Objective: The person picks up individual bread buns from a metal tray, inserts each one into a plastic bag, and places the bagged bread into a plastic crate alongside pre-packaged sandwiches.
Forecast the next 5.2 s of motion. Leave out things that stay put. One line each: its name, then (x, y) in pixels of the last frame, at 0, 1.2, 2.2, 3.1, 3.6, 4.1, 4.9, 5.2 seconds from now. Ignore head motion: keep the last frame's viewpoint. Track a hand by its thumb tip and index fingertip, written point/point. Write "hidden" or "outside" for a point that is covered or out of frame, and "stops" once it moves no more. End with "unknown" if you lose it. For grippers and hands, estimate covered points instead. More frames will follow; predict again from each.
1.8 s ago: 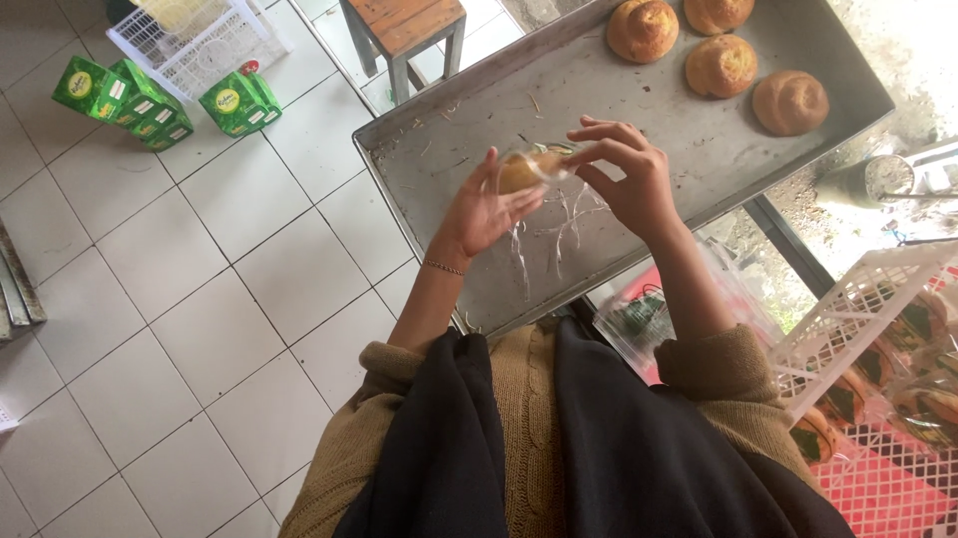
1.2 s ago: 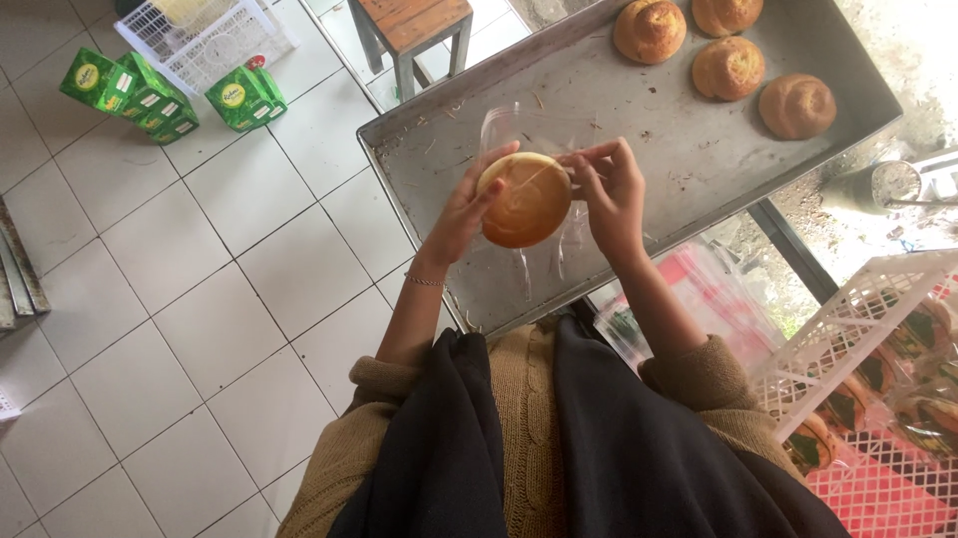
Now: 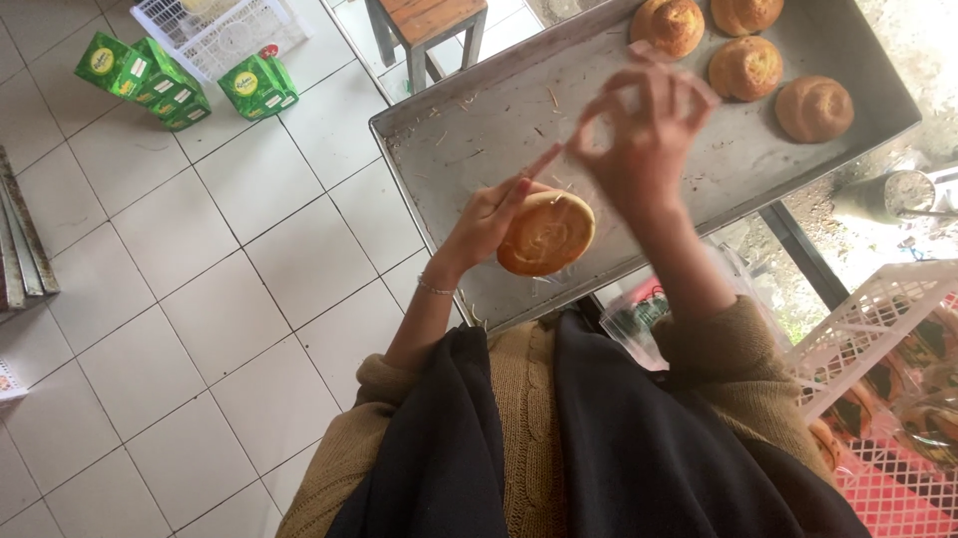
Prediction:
round bun in clear printed bag: (545, 232) (524, 216) (533, 226) (518, 203) (516, 175) (549, 173) (549, 197) (558, 190)
left hand: (521, 185)/(555, 187) (461, 165)/(490, 131) (454, 170)/(475, 187) (494, 193)/(477, 175) (521, 197)/(523, 167) (566, 243)/(575, 219) (516, 172)/(515, 167) (516, 166)/(513, 164)
right hand: (593, 121)/(599, 122) (575, 168)/(552, 168) (603, 176)/(596, 184) (582, 197)/(579, 171) (591, 158)/(560, 170) (565, 166)/(544, 156) (608, 159)/(598, 145) (603, 186)/(603, 163)

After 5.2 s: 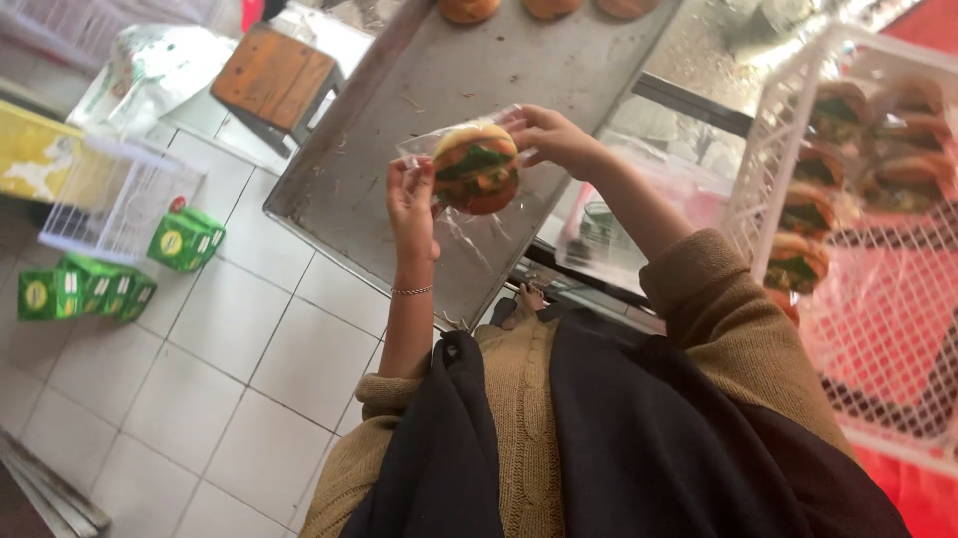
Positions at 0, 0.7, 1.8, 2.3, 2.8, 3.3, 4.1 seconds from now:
round bun in clear printed bag: (476, 167) (659, 222) outside outside outside outside outside
left hand: (427, 167)/(425, 167) (596, 209)/(589, 199) outside outside (940, 132)/(935, 121) (954, 123)/(955, 104) (667, 140)/(673, 138)
right hand: (508, 140)/(497, 123) (710, 195)/(686, 182) outside outside outside outside (730, 152)/(712, 149)

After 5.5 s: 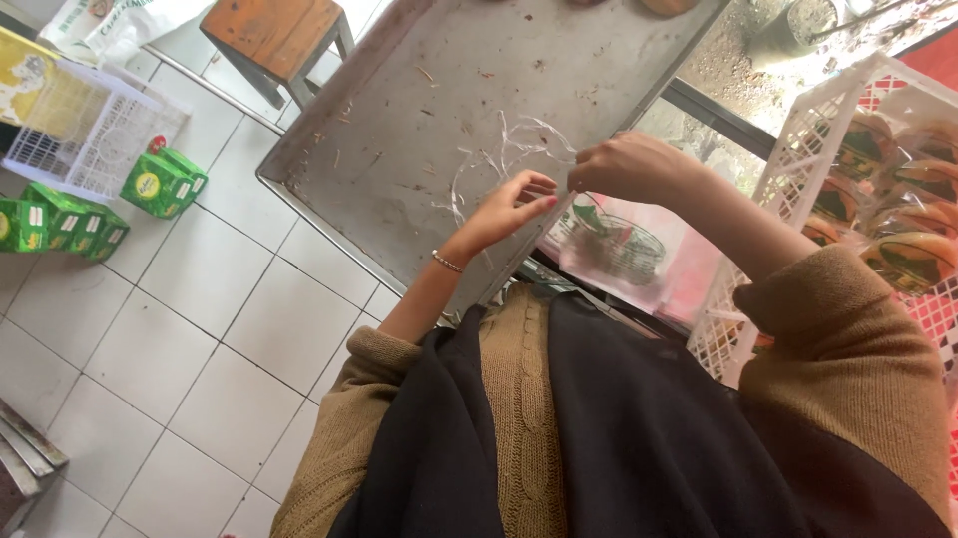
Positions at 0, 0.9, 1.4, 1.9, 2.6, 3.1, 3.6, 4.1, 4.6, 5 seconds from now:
clear plastic bag with green logo: (611, 236) (504, 166) (521, 178) (526, 152) (526, 126) (514, 117) (501, 84) (484, 100) (491, 110) (485, 122)
left hand: (553, 199)/(553, 186) (492, 169)/(488, 149) (502, 130)/(490, 133) (516, 147)/(503, 112) (527, 134)/(520, 106) (503, 111)/(515, 97) (521, 115)/(534, 81) (436, 117)/(411, 90) (473, 118)/(439, 77) (487, 123)/(474, 87)
right hand: (581, 189)/(570, 186) (533, 104)/(529, 99) (527, 112)/(519, 117) (538, 96)/(530, 93) (524, 96)/(530, 93) (530, 109)/(526, 100) (530, 136)/(515, 123) (498, 152)/(484, 100) (504, 183)/(484, 106) (505, 189)/(498, 158)

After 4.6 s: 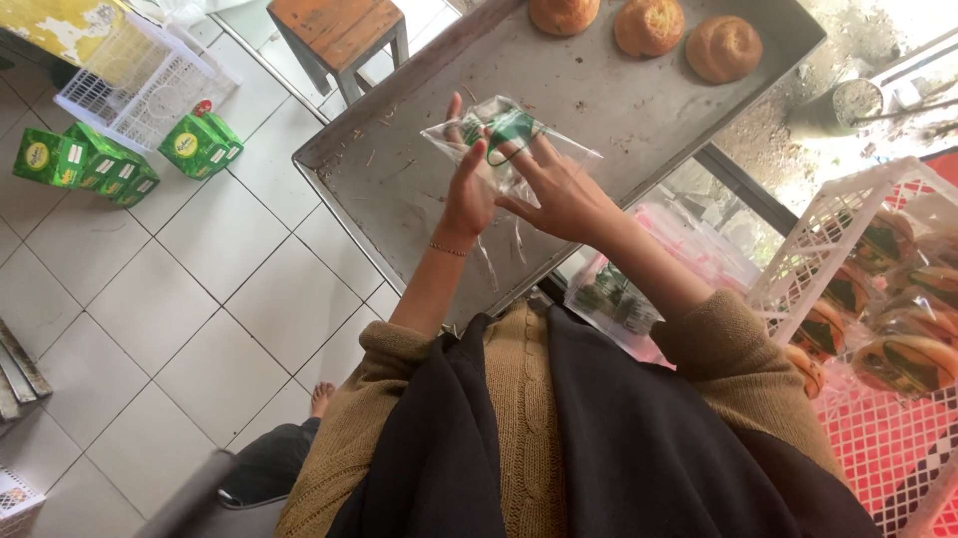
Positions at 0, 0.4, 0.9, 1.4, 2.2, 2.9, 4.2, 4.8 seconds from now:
clear plastic bag with green logo: (503, 136) (496, 146) (447, 145) (466, 153) (462, 152) (457, 155) (391, 159) (411, 153)
golden swirl bread bun: (563, 10) (563, 10) (563, 10) (563, 10) (563, 10) outside (485, 191) (457, 198)
left hand: (480, 142)/(460, 95) (493, 149)/(491, 111) (427, 133)/(425, 117) (435, 142)/(437, 127) (433, 141)/(440, 130) (430, 145)/(437, 135) (365, 168)/(351, 124) (405, 178)/(412, 151)
right hand: (498, 209)/(494, 132) (499, 214)/(499, 183) (534, 141)/(521, 144) (589, 44)/(579, 46) (593, 15)/(586, 24) outside/(586, 3) (532, 152)/(502, 163) (510, 180)/(478, 173)

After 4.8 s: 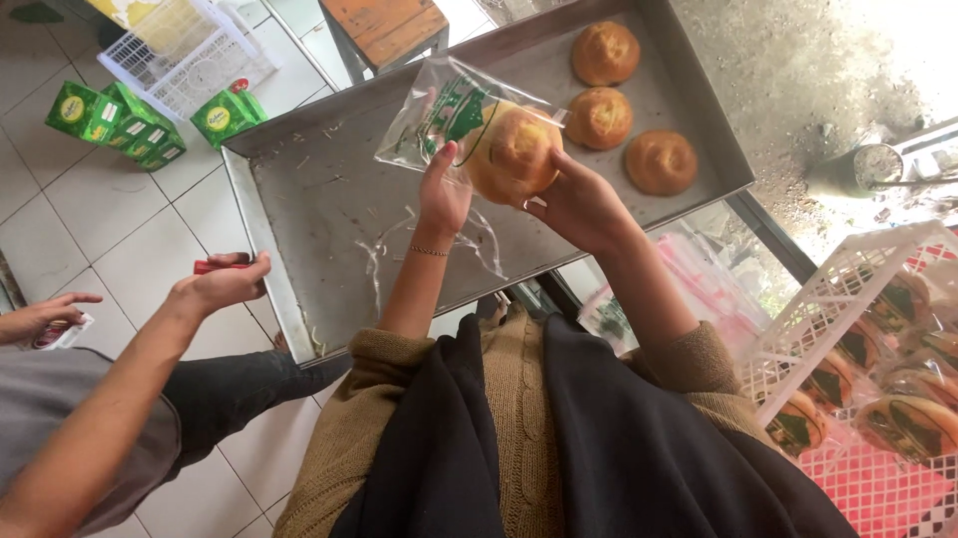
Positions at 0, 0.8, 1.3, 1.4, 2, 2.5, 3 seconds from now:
clear plastic bag with green logo: (461, 120) (504, 123) (498, 127) (515, 143) (538, 151) (525, 168) (534, 172)
golden swirl bread bun: (513, 152) (510, 129) (500, 133) (517, 147) (550, 168) (530, 187) (538, 189)
left hand: (452, 142)/(462, 118) (506, 154)/(523, 133) (474, 146)/(494, 121) (485, 155)/(506, 140) (476, 158)/(497, 185) (490, 157)/(519, 118) (489, 146)/(525, 115)
right hand: (560, 152)/(527, 144) (538, 143)/(519, 125) (585, 160)/(593, 120) (570, 170)/(568, 123) (595, 135)/(607, 138) (591, 145)/(593, 146) (586, 144)/(573, 129)

